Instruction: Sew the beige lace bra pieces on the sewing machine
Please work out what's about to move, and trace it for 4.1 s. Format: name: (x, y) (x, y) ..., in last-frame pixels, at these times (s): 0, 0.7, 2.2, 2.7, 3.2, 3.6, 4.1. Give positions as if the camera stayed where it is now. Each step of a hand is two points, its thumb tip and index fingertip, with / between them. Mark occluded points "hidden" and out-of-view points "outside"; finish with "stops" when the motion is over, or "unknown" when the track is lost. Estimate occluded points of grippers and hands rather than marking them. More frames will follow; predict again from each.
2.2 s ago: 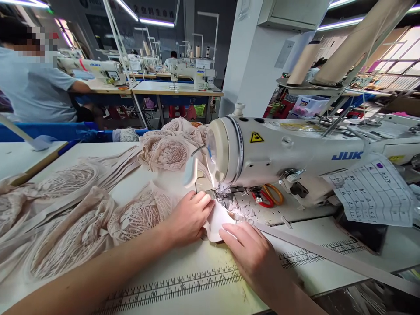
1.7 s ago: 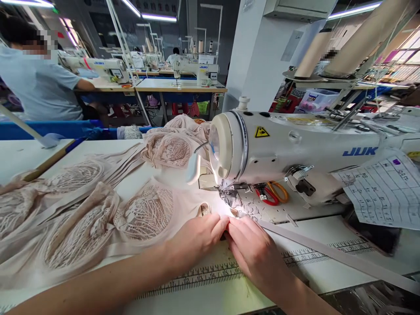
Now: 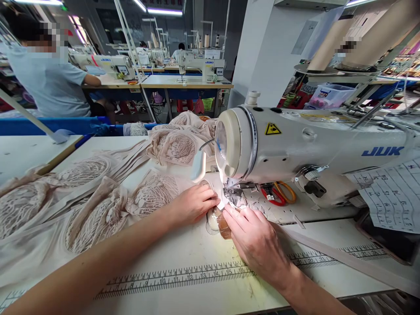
beige lace bra piece: (128, 208) (130, 203) (164, 200) (155, 197) (158, 207) (165, 207) (165, 205)
left hand: (213, 206)/(221, 204) (139, 226)/(142, 219) (221, 179)/(221, 183) (210, 237)/(219, 229) (213, 250)/(216, 224) (218, 233)/(224, 212) (217, 225)/(227, 207)
right hand: (236, 223)/(224, 212) (233, 231)/(220, 224) (235, 221)/(233, 213) unknown

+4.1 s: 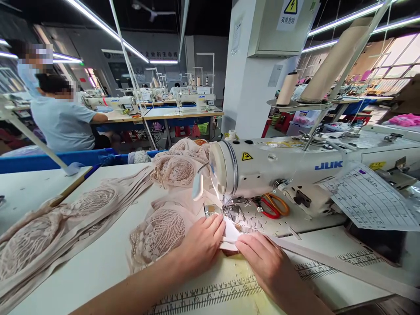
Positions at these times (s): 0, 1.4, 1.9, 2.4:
beige lace bra piece: (169, 226) (165, 218) stops
left hand: (219, 242)/(226, 224) (220, 238)/(222, 225) (223, 230)/(218, 232) (221, 224)/(222, 225)

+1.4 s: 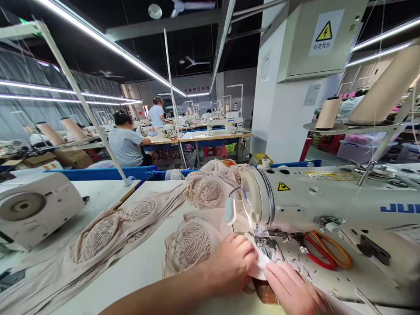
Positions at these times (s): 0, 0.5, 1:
left hand: (253, 276)/(255, 260) (257, 267)/(251, 268) (254, 258)/(255, 260)

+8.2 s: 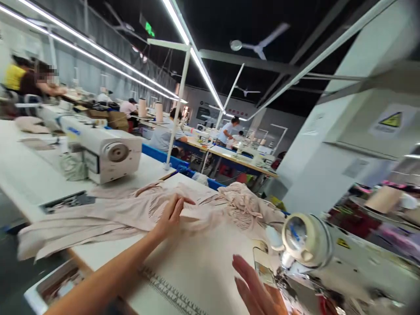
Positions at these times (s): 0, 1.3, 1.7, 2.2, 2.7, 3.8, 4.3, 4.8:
beige lace bra piece: (161, 210) (192, 225) (213, 232) (202, 230) (198, 231) (213, 233) (217, 237) (214, 235)
left hand: (183, 199)/(189, 204) (201, 234)/(211, 232) (278, 300)/(260, 293) (259, 290)/(255, 292) (253, 269)/(249, 274) (254, 307)/(270, 291) (272, 309)/(276, 294) (273, 309)/(278, 293)

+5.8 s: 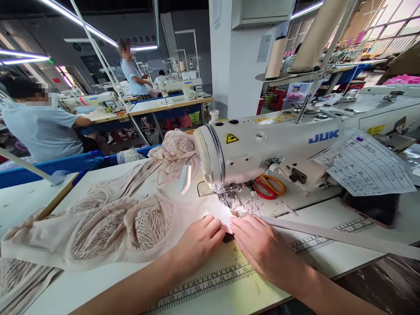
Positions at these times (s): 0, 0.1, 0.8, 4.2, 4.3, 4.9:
beige lace bra piece: (128, 227) (129, 236) (125, 225) (149, 219) (149, 219) (155, 232)
left hand: (221, 236)/(223, 235) (221, 233)/(221, 233) (214, 215)/(217, 218) (207, 219)/(210, 214) (206, 218)/(210, 212) (222, 258)/(222, 224)
right hand: (242, 235)/(230, 234) (239, 233)/(229, 232) (231, 224)/(221, 215) (208, 262)/(202, 263) (208, 262)/(202, 263) (245, 243)/(234, 249)

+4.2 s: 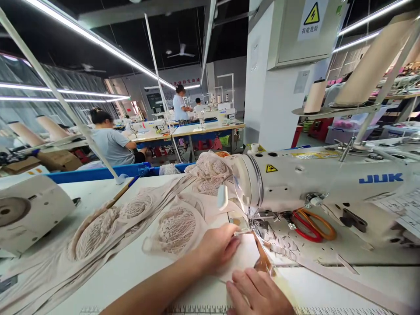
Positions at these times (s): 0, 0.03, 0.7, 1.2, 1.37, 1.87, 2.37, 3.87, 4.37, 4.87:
beige lace bra piece: (185, 226) (185, 225) (189, 239) (191, 237) (190, 236) (192, 235) (191, 238) (189, 231) stops
left hand: (237, 242)/(239, 238) (235, 241)/(239, 235) (252, 291)/(253, 252) (248, 274)/(256, 249) (248, 270)/(256, 246) (245, 264)/(254, 238) (248, 263)/(256, 240) (254, 251)/(246, 251) stops
right hand: (238, 287)/(230, 287) (238, 287)/(230, 287) (281, 281)/(267, 284) (291, 278)/(269, 274) (290, 275)/(267, 271) (285, 271)/(265, 269) (285, 269)/(265, 269) unknown

